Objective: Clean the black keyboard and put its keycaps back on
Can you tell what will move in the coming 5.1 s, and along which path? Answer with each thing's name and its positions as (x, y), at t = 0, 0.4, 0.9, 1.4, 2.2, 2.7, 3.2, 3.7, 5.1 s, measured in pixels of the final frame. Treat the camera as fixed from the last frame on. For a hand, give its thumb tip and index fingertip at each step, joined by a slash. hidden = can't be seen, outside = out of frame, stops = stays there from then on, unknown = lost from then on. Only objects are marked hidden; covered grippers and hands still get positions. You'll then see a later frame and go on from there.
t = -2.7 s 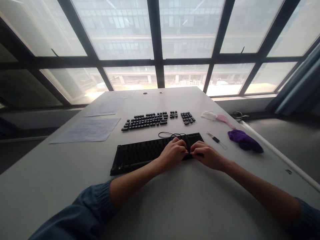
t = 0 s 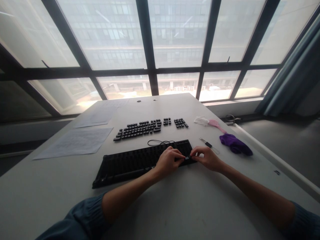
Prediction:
black keyboard: (146, 162) (146, 162) (146, 162) (146, 162) (146, 163) (139, 164) (138, 164) (132, 170) (132, 170)
black keycap: (186, 125) (186, 125) (186, 125) (187, 126) (193, 153) hidden hidden hidden hidden
black keycap: hidden hidden hidden hidden hidden hidden hidden (111, 143) (101, 164)
left hand: (184, 159)/(187, 159) (185, 161)/(188, 162) (186, 164)/(185, 163) (184, 158)/(186, 155) (109, 159)/(113, 156) (101, 164)/(104, 160) (100, 163)/(105, 160) (103, 148)/(106, 145) (98, 168)/(104, 163)
right hand: (192, 157)/(191, 157) (193, 158)/(192, 159) (192, 159)/(195, 164) (190, 127)/(189, 126) (196, 155)/(195, 152) (194, 156)/(194, 156) (198, 163)/(192, 156) (163, 141)/(161, 139) (119, 158)/(118, 159)

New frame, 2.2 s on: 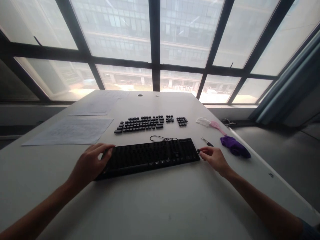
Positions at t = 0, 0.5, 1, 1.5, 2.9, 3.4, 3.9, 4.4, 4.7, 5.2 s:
black keyboard: (151, 157) (147, 157) (146, 157) (143, 162) stops
black keycap: hidden hidden hidden (113, 134) (104, 155) (104, 171) (104, 173) (104, 180) (105, 180) hidden
black keycap: hidden hidden hidden hidden (121, 151) (119, 163) (120, 164) (114, 170) (111, 175) (110, 176)
left hand: (113, 150)/(116, 148) (102, 156)/(105, 151) (102, 154)/(105, 152) (105, 139)/(107, 136) (100, 159)/(106, 154) (101, 173)/(107, 170) (100, 177)/(108, 173) (101, 183)/(109, 176) (101, 184)/(109, 178) (90, 171)/(100, 166)
right hand: (199, 153)/(198, 151) (197, 155)/(196, 154) (201, 161)/(195, 155) (169, 137)/(166, 135) (123, 151)/(121, 152) (122, 163)/(120, 164) (122, 164)/(120, 165) (116, 169)/(114, 172) (114, 173)/(112, 177) (111, 176)/(114, 181)

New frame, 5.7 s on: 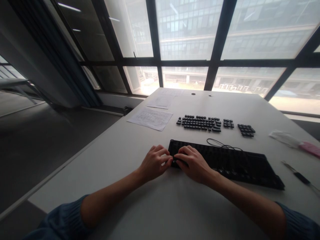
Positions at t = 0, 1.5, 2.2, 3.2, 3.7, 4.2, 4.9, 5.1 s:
black keycap: hidden (183, 126) (183, 127) (183, 159) (184, 159) (184, 161) hidden hidden
black keycap: hidden (188, 127) (186, 127) (186, 159) (186, 160) (187, 161) hidden hidden
left hand: (172, 160)/(172, 162) (185, 126)/(185, 126) (184, 127)/(185, 127) (184, 158)/(185, 160) (185, 160)/(185, 161) (184, 161)/(184, 163) (185, 135)/(186, 133) (190, 127)/(190, 125)
right hand: (178, 161)/(175, 160) (189, 126)/(189, 127) (187, 127)/(187, 129) (186, 160)/(187, 161) (186, 160)/(187, 162) (186, 162)/(188, 165) (195, 137)/(193, 136) (196, 129)/(195, 128)

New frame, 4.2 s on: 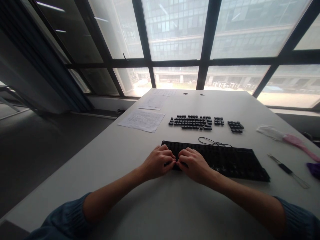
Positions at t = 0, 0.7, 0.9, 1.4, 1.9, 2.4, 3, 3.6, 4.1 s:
black keycap: hidden hidden (182, 128) (182, 128) (178, 136) (184, 160) (184, 161) (184, 163) hidden
black keycap: hidden hidden (186, 128) (185, 128) (186, 147) (187, 159) (187, 161) (187, 163) hidden
left hand: (175, 162)/(176, 164) (176, 135)/(177, 134) (181, 127)/(182, 125) (182, 128)/(184, 129) (179, 139)/(179, 136) (182, 162)/(185, 158) (182, 161)/(186, 162) (185, 166)/(186, 167) (188, 126)/(189, 125)
right hand: (177, 163)/(180, 166) (186, 137)/(184, 136) (187, 129)/(187, 128) (186, 127)/(185, 130) (188, 147)/(187, 148) (190, 161)/(187, 161) (188, 161)/(186, 163) (188, 164)/(189, 168) (193, 127)/(192, 128)

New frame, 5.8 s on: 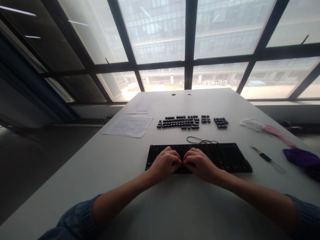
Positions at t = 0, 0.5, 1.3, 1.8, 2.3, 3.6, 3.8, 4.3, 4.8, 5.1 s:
black keycap: hidden hidden (183, 129) (182, 127) (186, 152) (190, 161) hidden hidden hidden hidden
black keycap: hidden hidden (186, 129) (185, 127) (193, 153) (192, 161) (194, 164) (193, 163) hidden hidden
left hand: (181, 165)/(183, 166) (184, 167)/(182, 170) (180, 128)/(181, 121) (182, 128)/(185, 124) (186, 154)/(187, 146) (189, 166)/(196, 153) (191, 175)/(198, 153) (193, 173)/(196, 151) (189, 128)/(190, 120) (189, 128)/(191, 121)
right hand: (185, 164)/(184, 167) (184, 166)/(186, 169) (189, 128)/(188, 127) (185, 126)/(185, 128) (194, 154)/(193, 155) (194, 164)/(194, 166) (195, 165)/(195, 168) (194, 165)/(195, 168) (196, 127)/(195, 127) (195, 127)/(195, 128)

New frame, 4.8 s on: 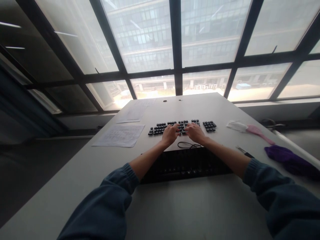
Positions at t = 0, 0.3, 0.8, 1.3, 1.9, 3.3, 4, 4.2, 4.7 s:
black keycap: (179, 134) (180, 134) (182, 135) (187, 151) (190, 168) (190, 169) hidden hidden hidden
wide black keycap: (185, 132) (185, 133) (190, 134) (196, 153) (194, 162) stops
left hand: (179, 134)/(180, 125) (180, 133)/(182, 126) (181, 135)/(183, 134) (185, 152)/(186, 150) (188, 169)/(190, 169) (191, 167)/(191, 169) stops
right hand: (186, 132)/(186, 132) (186, 132)/(185, 133) (191, 135)/(190, 135) (199, 155)/(198, 154) (196, 164)/(195, 163) (197, 166)/(197, 171) (197, 166)/(197, 169) stops

